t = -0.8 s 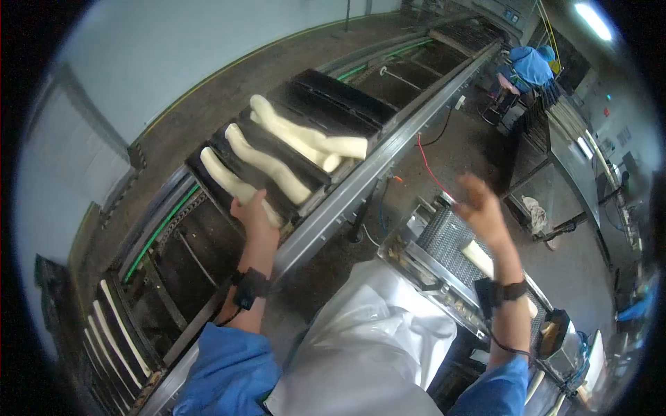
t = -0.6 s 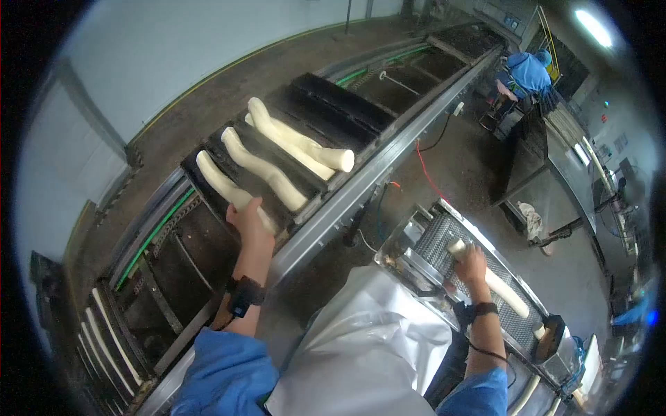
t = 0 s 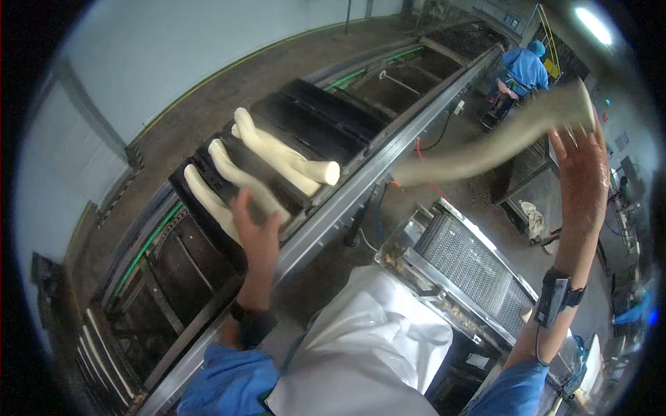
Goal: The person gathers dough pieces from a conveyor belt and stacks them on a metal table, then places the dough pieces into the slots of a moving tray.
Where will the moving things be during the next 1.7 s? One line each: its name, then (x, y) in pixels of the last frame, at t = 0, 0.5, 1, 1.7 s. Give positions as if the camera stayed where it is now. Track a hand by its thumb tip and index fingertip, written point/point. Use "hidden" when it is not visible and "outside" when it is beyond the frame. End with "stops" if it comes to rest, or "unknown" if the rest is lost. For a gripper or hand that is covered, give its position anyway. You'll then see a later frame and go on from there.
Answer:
long dough piece: (499, 144) (310, 130) stops
long dough piece: (279, 153) (244, 180) (212, 144) (204, 213)
long dough piece: hidden (534, 325) (534, 325) (500, 285)
left hand: (279, 213)/(248, 189) (298, 206)/(286, 185) (215, 189)/(213, 162) (190, 173)/(172, 174)
right hand: (589, 144)/(576, 114) (485, 263)/(485, 241) (486, 257)/(486, 245) (483, 275)/(489, 262)

